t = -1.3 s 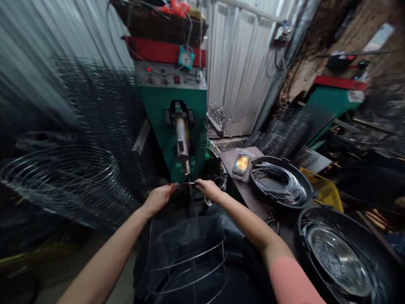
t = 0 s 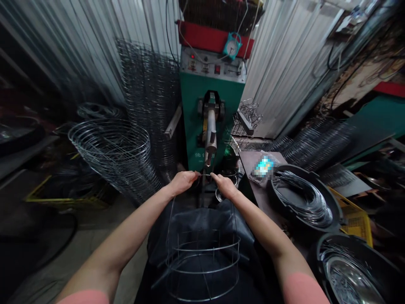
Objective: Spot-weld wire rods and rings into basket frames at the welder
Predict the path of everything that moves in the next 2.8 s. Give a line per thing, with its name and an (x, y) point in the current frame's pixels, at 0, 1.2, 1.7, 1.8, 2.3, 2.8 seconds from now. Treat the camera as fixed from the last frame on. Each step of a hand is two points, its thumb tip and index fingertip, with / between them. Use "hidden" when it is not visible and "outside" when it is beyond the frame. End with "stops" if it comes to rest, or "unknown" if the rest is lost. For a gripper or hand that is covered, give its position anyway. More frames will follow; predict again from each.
wire basket frame with arched handle: (204, 252) (205, 232) (206, 230) (206, 230) (205, 230) (202, 232)
left hand: (196, 177)/(198, 179) (198, 168)/(201, 168) stops
right hand: (219, 181)/(210, 174) (218, 170)/(212, 166) unknown

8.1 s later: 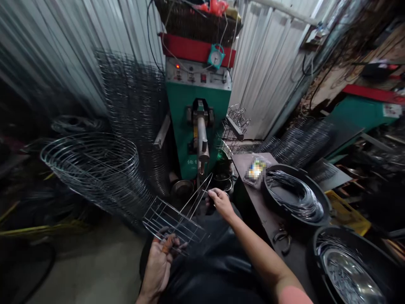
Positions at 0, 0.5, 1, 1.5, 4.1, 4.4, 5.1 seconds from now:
wire basket frame with arched handle: (175, 223) (182, 215) (183, 208) (184, 203) (188, 218) (188, 216) (184, 218)
small bent wire piece: (208, 192) (210, 188) (207, 180) (206, 174) hidden hidden hidden
left hand: (173, 236)/(168, 227) (180, 228)/(175, 222) (181, 214)/(176, 212) (182, 207)/(177, 206) (182, 220)/(179, 223) (183, 219)/(179, 222) (177, 224)/(175, 224)
right hand: (208, 190)/(208, 196) (210, 186)/(210, 193) (207, 178)/(207, 184) (206, 174)/(206, 179) unknown

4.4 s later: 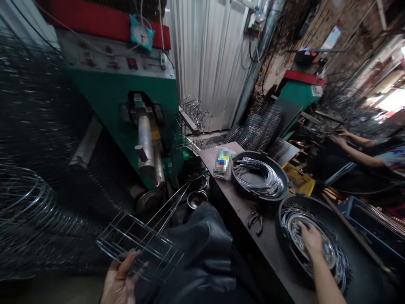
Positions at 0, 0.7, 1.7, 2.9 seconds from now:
wire basket frame with arched handle: (142, 243) (137, 248) (140, 242) (133, 231)
small bent wire piece: hidden (212, 227) (171, 193) hidden
left hand: (133, 252)/(131, 255) (124, 263)/(124, 261) (129, 256)/(133, 255) (128, 242)/(127, 242)

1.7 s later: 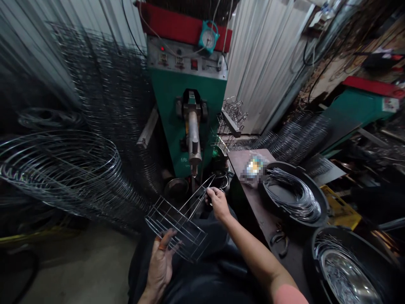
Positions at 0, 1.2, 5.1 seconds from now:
wire basket frame with arched handle: (177, 225) (171, 213) hidden
left hand: (168, 234)/(169, 234) (167, 222)/(165, 221) unknown
right hand: (207, 188)/(206, 194) (199, 200)/(198, 203) (222, 212)/(213, 205)

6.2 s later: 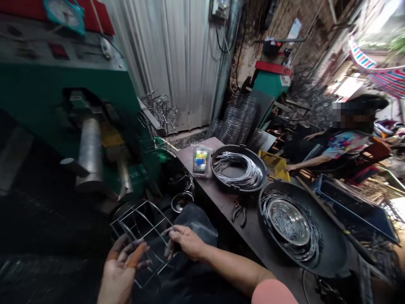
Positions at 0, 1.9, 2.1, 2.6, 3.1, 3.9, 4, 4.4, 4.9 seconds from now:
oval wire basket frame: (142, 239) (109, 263) (106, 266) (64, 289) (80, 281) (81, 295) (84, 292) (82, 278) (102, 238)
curved wire rods: hidden (207, 147) (154, 185) (127, 234) (110, 250) (104, 263) (106, 262) (134, 210) (137, 193)
left hand: (147, 243)/(131, 232) (79, 249)/(90, 250) (45, 264)/(85, 252) (75, 263)/(76, 263) (80, 270)/(89, 263) (79, 279)/(87, 269) (80, 282)/(87, 272) (75, 264)/(82, 267) (93, 223)/(99, 225)
right hand: (169, 232)/(161, 236) (234, 163)/(229, 159) (191, 184)/(187, 181) (153, 214)/(154, 219) (133, 241)/(127, 242) (117, 261)/(118, 256) (123, 255)/(123, 251) (150, 203)/(153, 201) (151, 187)/(152, 188)

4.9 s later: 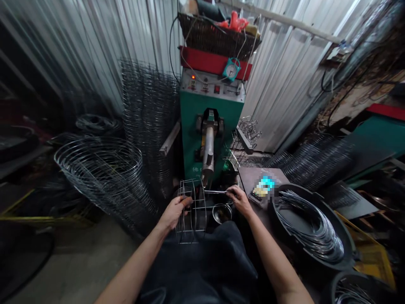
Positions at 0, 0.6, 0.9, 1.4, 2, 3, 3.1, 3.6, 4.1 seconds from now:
oval wire basket frame: (191, 211) (193, 206) (193, 205) (193, 204) (191, 207) (195, 202) (195, 203) (194, 201) (193, 198)
curved wire rods: (216, 192) (215, 188) (215, 187) (215, 186) (215, 187) (221, 189) (216, 187) (213, 186) (213, 183)
left hand: (193, 198)/(191, 201) (194, 192)/(192, 196) (195, 191)/(192, 194) (195, 190)/(191, 193) (195, 190)/(192, 192) (197, 191)/(193, 191) (196, 191)/(193, 192) (195, 188)/(192, 189) (196, 184)/(191, 185)
right hand: (227, 193)/(226, 194) (225, 188)/(225, 190) (225, 187)/(224, 189) (225, 187)/(224, 188) (227, 187)/(225, 187) (233, 199)/(230, 199) (223, 193)/(221, 193) (221, 190)/(219, 191) (220, 185)/(218, 187)

